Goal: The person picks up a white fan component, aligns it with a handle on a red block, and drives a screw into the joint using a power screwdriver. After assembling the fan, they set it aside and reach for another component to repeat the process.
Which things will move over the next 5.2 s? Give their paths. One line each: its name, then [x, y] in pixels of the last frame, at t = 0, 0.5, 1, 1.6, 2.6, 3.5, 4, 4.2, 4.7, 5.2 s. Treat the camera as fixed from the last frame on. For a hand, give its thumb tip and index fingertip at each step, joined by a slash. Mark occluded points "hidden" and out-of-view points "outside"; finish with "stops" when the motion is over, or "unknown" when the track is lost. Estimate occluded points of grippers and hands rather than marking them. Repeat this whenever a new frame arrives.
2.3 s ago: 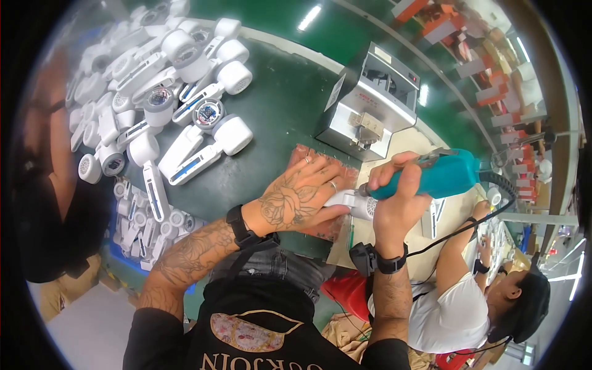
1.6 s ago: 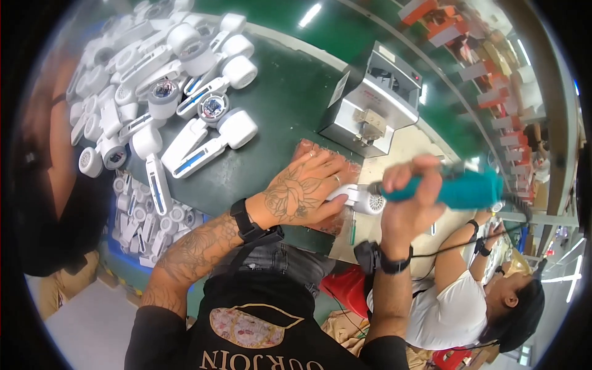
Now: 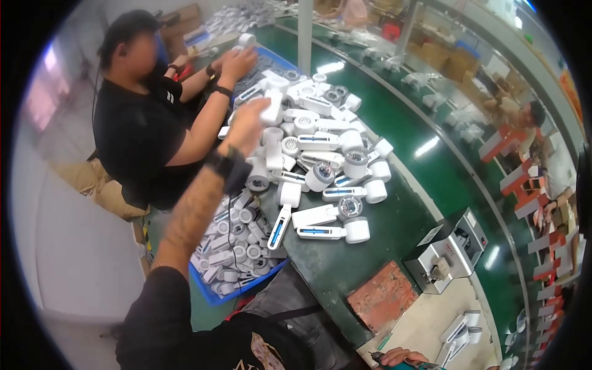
teal power screwdriver: [402, 365] outside outside outside outside outside outside outside [487, 317] [482, 274]
white handheld fan: [460, 326] [460, 326] [465, 324] [467, 315] [466, 368] stops
white handheld fan: [450, 350] [450, 350] [450, 350] [450, 350] [450, 350] [459, 339] [414, 331] [409, 322] [409, 317] [400, 310]
left hand: [267, 104]/[273, 101] [430, 245]/[426, 241] [461, 329]/[460, 314] [460, 319]/[465, 308] outside/[465, 365] [445, 350]/[451, 343] [403, 334]/[417, 323] [398, 325]/[410, 314] [399, 319]/[410, 302] [397, 320]/[413, 302]
right hand: outside/[416, 353] outside/[403, 367] outside outside outside outside outside/[423, 356] outside/[431, 353] [494, 316]/[485, 288] [479, 262]/[466, 260]

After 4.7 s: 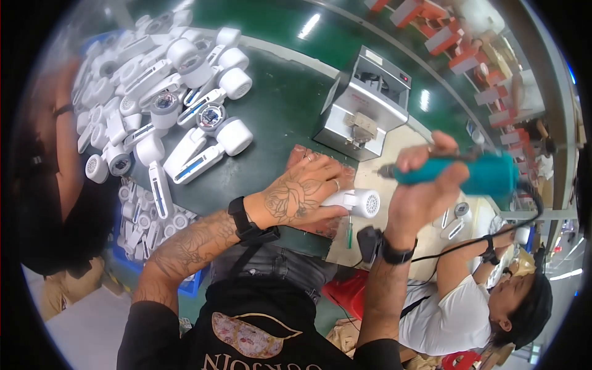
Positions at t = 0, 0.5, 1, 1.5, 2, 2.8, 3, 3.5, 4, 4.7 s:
teal power screwdriver: [455, 173] [416, 118] [424, 178] [415, 174] [428, 114] [425, 200] [421, 202] [422, 206] [426, 256] [406, 239]
white handheld fan: [352, 202] [334, 197] [347, 198] [351, 196] [338, 199] [346, 194] [349, 195] [359, 205] [351, 195] hidden
left hand: [342, 211]/[344, 185] [341, 213]/[347, 183] [339, 211]/[345, 184] [337, 209]/[343, 185] [339, 211]/[345, 182] [337, 207]/[345, 181] [338, 206]/[350, 183] [335, 205]/[350, 185] [304, 198]/[311, 176] [105, 81]/[108, 73]
right hand: [467, 172]/[431, 134] [402, 104]/[383, 107] [419, 177]/[395, 154] [389, 167]/[377, 166] [416, 102]/[397, 100] [419, 204]/[395, 176] [402, 199]/[388, 186] [404, 208]/[391, 188] [416, 267]/[398, 234] [385, 250]/[383, 225]

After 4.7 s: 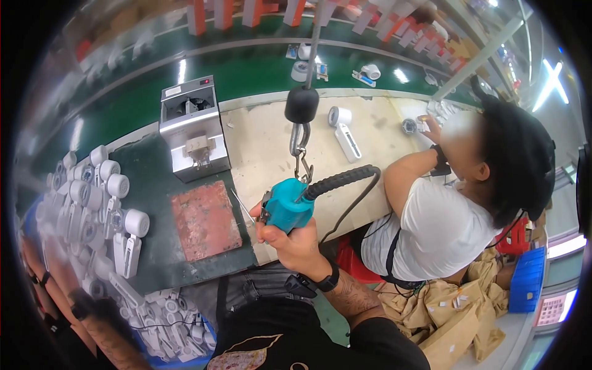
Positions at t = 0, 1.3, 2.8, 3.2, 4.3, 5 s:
teal power screwdriver: [286, 206] [259, 183] [236, 135] [265, 193] [345, 195] [294, 200]
white handheld fan: [343, 131] [343, 131] [343, 131] [343, 131] [305, 151] [240, 214]
left hand: [53, 240]/[52, 233] [214, 230]/[216, 222] [218, 228]/[218, 225] [221, 222]/[220, 218] [299, 162]/[289, 152] [239, 226]/[233, 212]
right hand: [260, 232]/[260, 208] [247, 205]/[254, 181] [237, 153]/[251, 124] [262, 214]/[267, 180] [318, 212]/[323, 185] [273, 213]/[266, 185]

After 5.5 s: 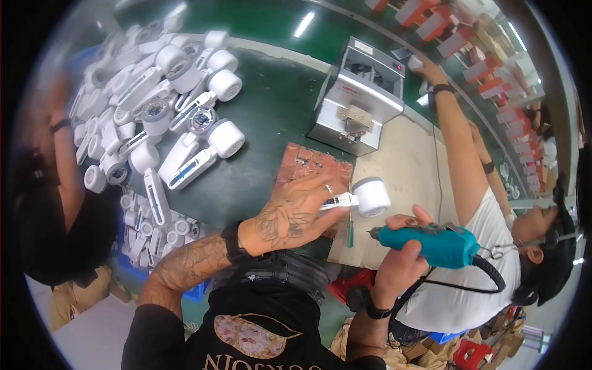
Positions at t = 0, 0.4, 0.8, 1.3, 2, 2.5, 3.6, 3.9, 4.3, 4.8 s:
teal power screwdriver: [429, 244] [414, 160] stops
white handheld fan: [355, 199] [329, 217] [321, 222] [326, 229] [319, 223] [317, 223] [311, 213] [307, 212] [315, 220] [312, 219]
white fan handle cover: hidden [331, 246] [336, 248] [343, 255] [333, 249] [372, 263] [335, 249] [333, 247] [343, 248] [356, 243]
left hand: [342, 210]/[341, 195] [326, 234]/[330, 217] [313, 220]/[340, 217] [321, 234]/[337, 226] [321, 220]/[344, 221] [322, 220]/[345, 219] [324, 220]/[346, 217] [322, 221]/[344, 218] [325, 227]/[343, 221] [328, 238]/[340, 220]
right hand: [417, 244]/[418, 208] [346, 263]/[373, 236] [327, 253]/[350, 222] [328, 261]/[359, 236] [324, 257]/[332, 242] [346, 270]/[390, 240] [321, 245]/[342, 225] [330, 253]/[341, 228] [335, 249]/[347, 227] [342, 251]/[357, 226]

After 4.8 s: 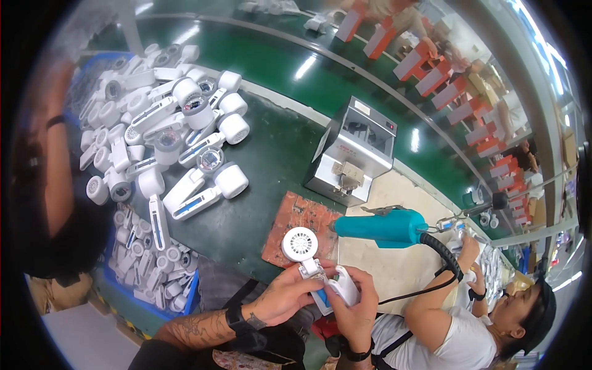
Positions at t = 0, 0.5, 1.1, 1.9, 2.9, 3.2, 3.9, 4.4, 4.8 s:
teal power screwdriver: [381, 228] [381, 228] [381, 228] [381, 228] [381, 228] [381, 228] [381, 228] [409, 213] [418, 270]
white handheld fan: [309, 263] [312, 262] [310, 264] [313, 264] [291, 261] [289, 263] [299, 252] [314, 244] [339, 248]
white fan handle cover: [344, 286] [362, 277] [341, 289] [323, 283] [302, 285] [299, 284] [312, 273] hidden hidden
left hand: [320, 280]/[331, 266] [320, 271]/[334, 262] [316, 273]/[331, 264] [306, 257]/[329, 260] [294, 268]/[308, 251] [287, 264]/[302, 250] [308, 257]/[321, 239] [306, 255]/[308, 236] [327, 252]/[331, 233]
right hand: [331, 292]/[347, 271] [354, 288]/[370, 265] [334, 292]/[352, 270] [315, 289]/[330, 263] [308, 298]/[304, 293] [303, 297]/[305, 291] [310, 289]/[299, 281] [389, 226]/[419, 213] [407, 263]/[407, 250]

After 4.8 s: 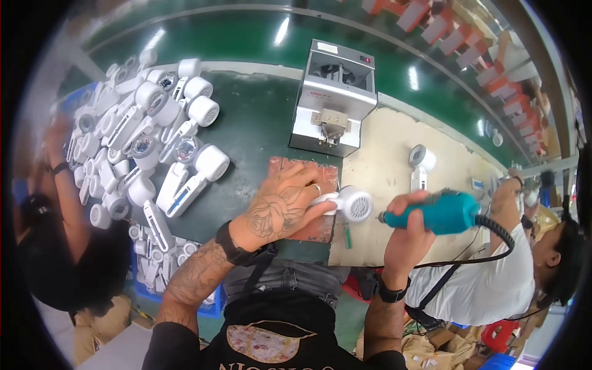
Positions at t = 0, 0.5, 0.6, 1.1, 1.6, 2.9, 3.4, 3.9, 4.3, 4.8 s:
teal power screwdriver: [433, 214] [399, 96] [383, 86] [402, 154] [394, 157] [396, 192] [396, 186] [382, 277] [417, 274] [446, 296]
white handheld fan: [339, 203] [338, 197] [328, 198] [343, 197] [340, 199] [337, 194] [330, 195] [142, 124] hidden hidden
left hand: [327, 210]/[326, 188] [327, 206]/[333, 177] [327, 206]/[334, 179] [328, 206]/[332, 177] [327, 207]/[332, 178] [325, 202]/[331, 179] [323, 203]/[327, 177] [135, 145]/[138, 131] [147, 110]/[141, 95] [428, 183]/[413, 169]
right hand: [417, 209]/[415, 192] [378, 78]/[366, 83] [365, 73]/[355, 83] [381, 143]/[367, 137] [372, 150]/[364, 155] [386, 188]/[372, 169] [382, 186]/[371, 179] [433, 293]/[407, 255] [402, 286]/[388, 250] [429, 314]/[413, 273]

